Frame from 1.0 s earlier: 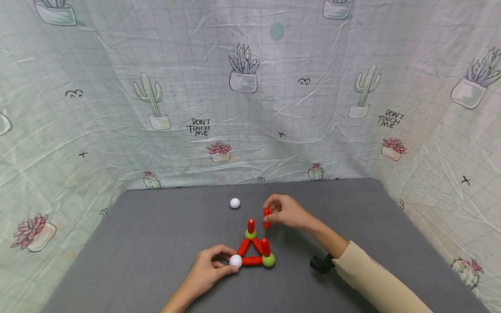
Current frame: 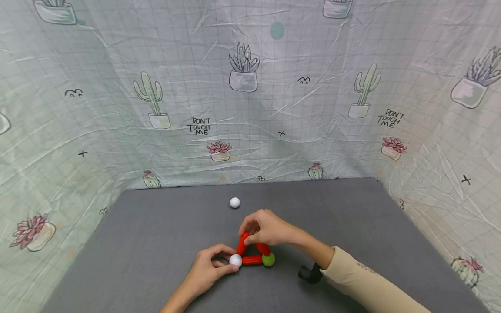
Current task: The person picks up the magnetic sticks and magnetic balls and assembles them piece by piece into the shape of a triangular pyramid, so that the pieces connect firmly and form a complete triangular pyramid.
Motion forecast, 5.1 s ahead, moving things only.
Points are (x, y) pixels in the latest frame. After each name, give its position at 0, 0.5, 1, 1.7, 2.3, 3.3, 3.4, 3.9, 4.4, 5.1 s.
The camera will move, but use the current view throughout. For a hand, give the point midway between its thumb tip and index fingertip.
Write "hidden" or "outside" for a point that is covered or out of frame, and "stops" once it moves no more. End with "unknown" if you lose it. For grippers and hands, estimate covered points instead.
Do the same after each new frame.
white magnetic ball: (235, 203) (235, 203) (235, 203) (235, 203) (235, 203) (235, 203) (235, 203) (239, 206) (240, 207) (246, 203)
right hand: (241, 242) (239, 247) (242, 243) (254, 234) (255, 237) (236, 203) (235, 205) (238, 206) (238, 209) (243, 205)

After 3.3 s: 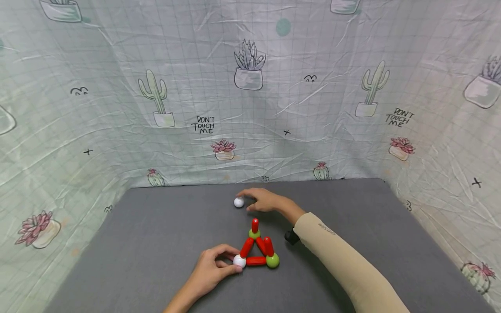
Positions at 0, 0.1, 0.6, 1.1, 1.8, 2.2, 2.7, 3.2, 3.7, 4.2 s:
white magnetic ball: (239, 203) (239, 203) (243, 206) (245, 207) (251, 203) (256, 204) (257, 215) (257, 221) (263, 230) (264, 231)
right hand: (240, 203) (239, 204) (243, 205) (242, 209) (247, 205) (253, 206) (253, 218) (253, 223) (260, 233) (260, 236)

